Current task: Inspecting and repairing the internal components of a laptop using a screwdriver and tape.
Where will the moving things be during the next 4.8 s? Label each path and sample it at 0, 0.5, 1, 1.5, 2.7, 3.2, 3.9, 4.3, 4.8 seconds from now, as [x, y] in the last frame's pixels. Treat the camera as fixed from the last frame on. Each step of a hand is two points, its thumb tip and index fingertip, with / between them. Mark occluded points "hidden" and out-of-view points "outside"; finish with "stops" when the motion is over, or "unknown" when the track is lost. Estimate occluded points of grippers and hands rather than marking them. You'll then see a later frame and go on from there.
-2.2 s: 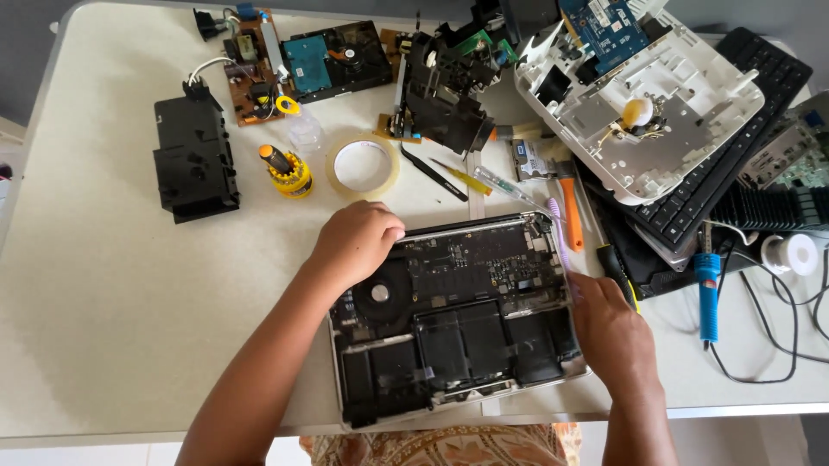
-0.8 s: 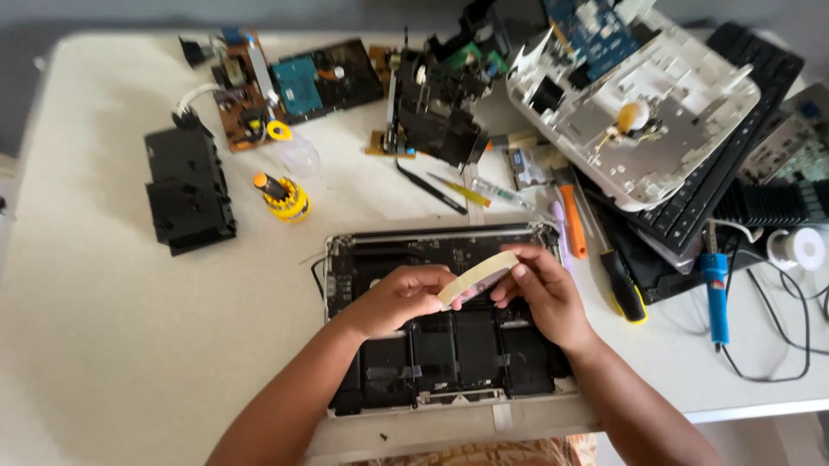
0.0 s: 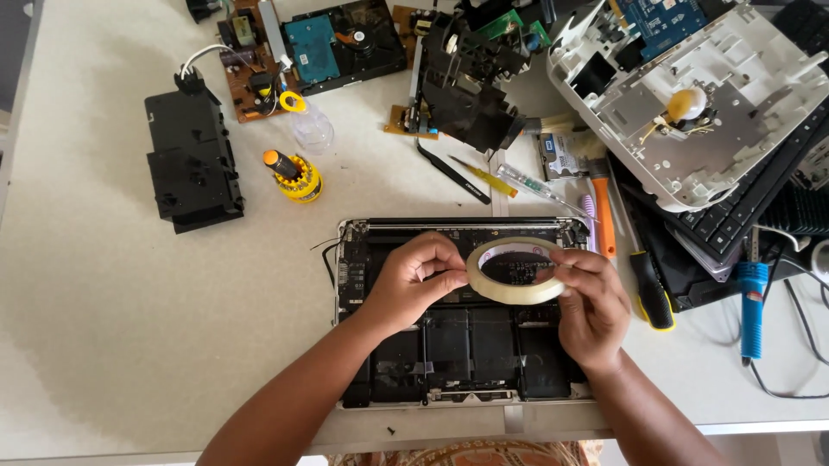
roll of clear tape: [517, 269] [513, 265] [497, 281] [499, 272] [501, 277] [502, 283] [509, 287] [514, 283] [510, 288]
left hand: [470, 280]/[466, 270] [460, 268]/[465, 246] [449, 256]/[449, 264] [447, 254]/[444, 209] [454, 260]/[464, 240] [464, 266]/[462, 264] [461, 277]/[472, 250] [455, 264]/[463, 247] [463, 273]/[467, 267]
right hand: [562, 282]/[555, 273] [542, 292]/[537, 293] [502, 321]/[504, 309] [492, 319]/[493, 301] [521, 317]/[524, 291] [522, 313]/[525, 292] [529, 314]/[529, 297] [540, 310]/[539, 292] [531, 317]/[532, 301]

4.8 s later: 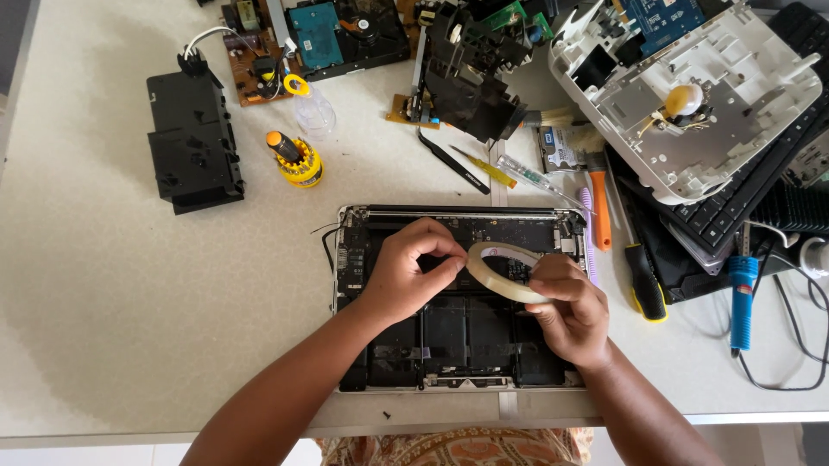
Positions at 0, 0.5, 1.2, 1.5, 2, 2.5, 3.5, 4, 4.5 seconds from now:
roll of clear tape: [510, 272] [510, 271] [512, 277] [564, 249] [550, 274] [578, 265] [510, 248] [476, 345] [456, 344]
left hand: [464, 259]/[468, 253] [453, 266]/[461, 265] [462, 261]/[464, 262] [455, 265]/[451, 273] [432, 252]/[434, 257] [375, 225]/[378, 220] [344, 210]/[355, 200] [359, 185]/[366, 193] [351, 181]/[368, 189]
right hand: [530, 303]/[532, 287] [520, 311]/[520, 296] [512, 317]/[512, 302] [541, 275]/[545, 273] [551, 278]/[555, 258] [579, 309]/[576, 245] [499, 248]/[501, 253] [427, 334]/[436, 333] [376, 351]/[403, 339]

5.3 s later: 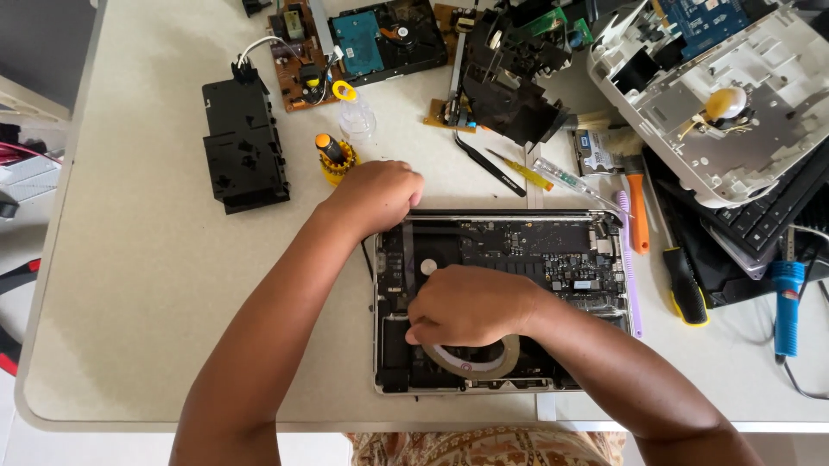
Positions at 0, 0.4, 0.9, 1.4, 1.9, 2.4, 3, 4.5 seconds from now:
roll of clear tape: [471, 344] [469, 353] [472, 361] [463, 370] [465, 367] [471, 370] [465, 360] outside
left hand: [397, 193]/[400, 214] [402, 221]/[400, 227] [403, 226]/[402, 215] [405, 227]/[402, 208] [404, 227]/[403, 204] [400, 221]/[411, 212] [395, 227]/[406, 205] [413, 229]/[414, 209]
right hand: [405, 326]/[454, 341] [408, 333]/[455, 342] [404, 343]/[432, 355] [393, 347]/[424, 354] [415, 341]/[417, 343] [429, 337]/[413, 323] [466, 390]/[432, 342] [431, 423]/[409, 425]

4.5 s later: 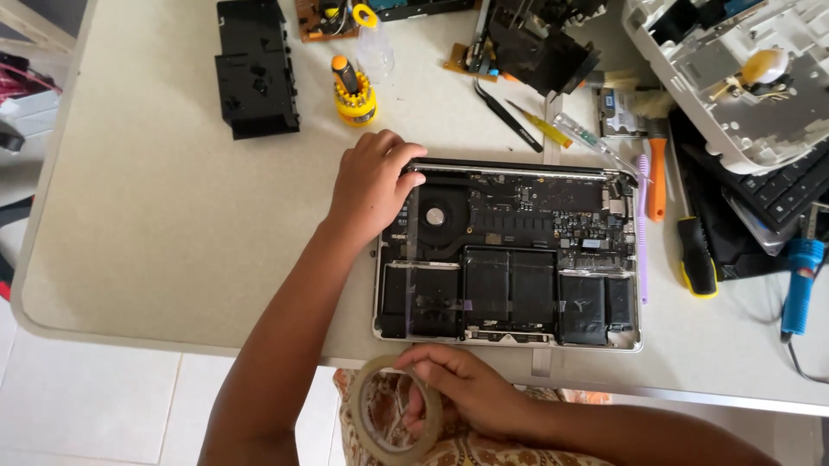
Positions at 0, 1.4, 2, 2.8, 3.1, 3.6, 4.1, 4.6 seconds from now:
roll of clear tape: [395, 409] [409, 342] [400, 332] [426, 330] [425, 330] [424, 331] stops
left hand: [418, 176]/[420, 153] [424, 292]/[418, 248] [412, 282]/[420, 275] [413, 280]/[423, 275] [425, 281]/[422, 277] stops
right hand: [419, 364]/[396, 368] [428, 295]/[400, 273] [421, 280]/[419, 280] [445, 249]/[418, 214] [443, 215]/[421, 190] [445, 200]/[427, 169] [442, 183]/[430, 150] [445, 145]/[437, 132]

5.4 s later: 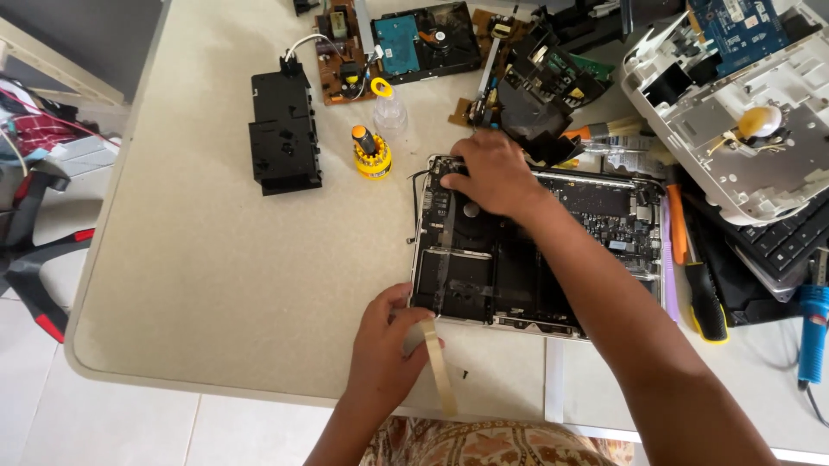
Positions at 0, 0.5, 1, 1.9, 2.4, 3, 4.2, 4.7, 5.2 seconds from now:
roll of clear tape: [438, 366] [443, 370] [432, 401] [441, 177] [449, 101] [475, 110] [463, 176] [434, 279] [431, 292]
opened laptop: [541, 249] [542, 255] [547, 252] [567, 297] [571, 307] [544, 319] [535, 307] [543, 291] [543, 291]
left hand: [437, 340]/[429, 315] [426, 341]/[431, 316] [444, 369]/[438, 353] [435, 176]/[450, 169] [489, 70]/[479, 89] [474, 79]/[475, 90] [501, 124]/[497, 143] [464, 243]/[466, 244] [452, 243]/[453, 246]
right hand: [442, 180]/[454, 155] [417, 178]/[453, 169] [431, 132]/[474, 167] [423, 218]/[465, 197] [466, 232]/[464, 206] [459, 228]/[463, 206] [478, 239]/[477, 215] [488, 227]/[483, 220] [469, 245]/[456, 227]

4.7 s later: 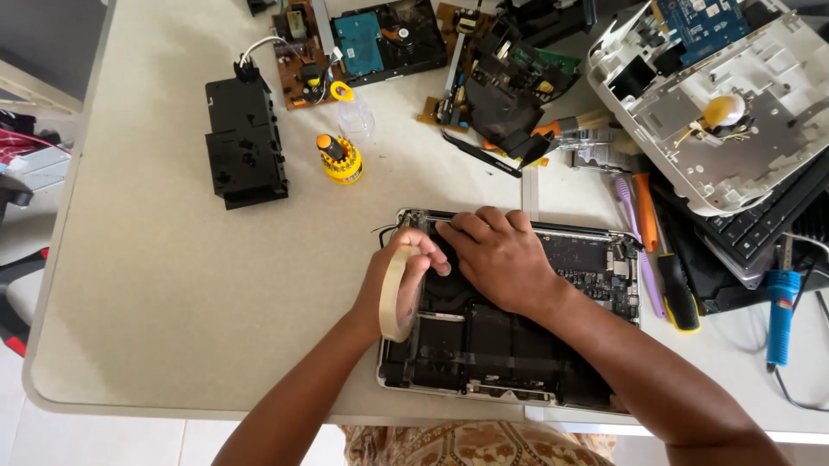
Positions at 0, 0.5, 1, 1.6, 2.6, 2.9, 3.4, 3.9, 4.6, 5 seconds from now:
black tweezers: [482, 154] [482, 154] [482, 154] [482, 154] [482, 154] [482, 154] [463, 145] [453, 221] [442, 242] [442, 249]
left hand: [429, 256]/[434, 253] [416, 257]/[419, 257] [409, 265]/[407, 244] [410, 253]/[409, 246] [416, 251]/[411, 238] [410, 249]/[410, 240] [414, 252]/[413, 237] [409, 252]/[412, 238] stops
right hand: [455, 236]/[450, 228] [438, 253]/[424, 236] [442, 256]/[417, 251] [450, 245]/[421, 243] [561, 192]/[566, 182] [544, 182]/[563, 165] [496, 155]/[492, 163] [476, 231]/[466, 224] [465, 246]/[451, 238] [469, 249]/[454, 245]

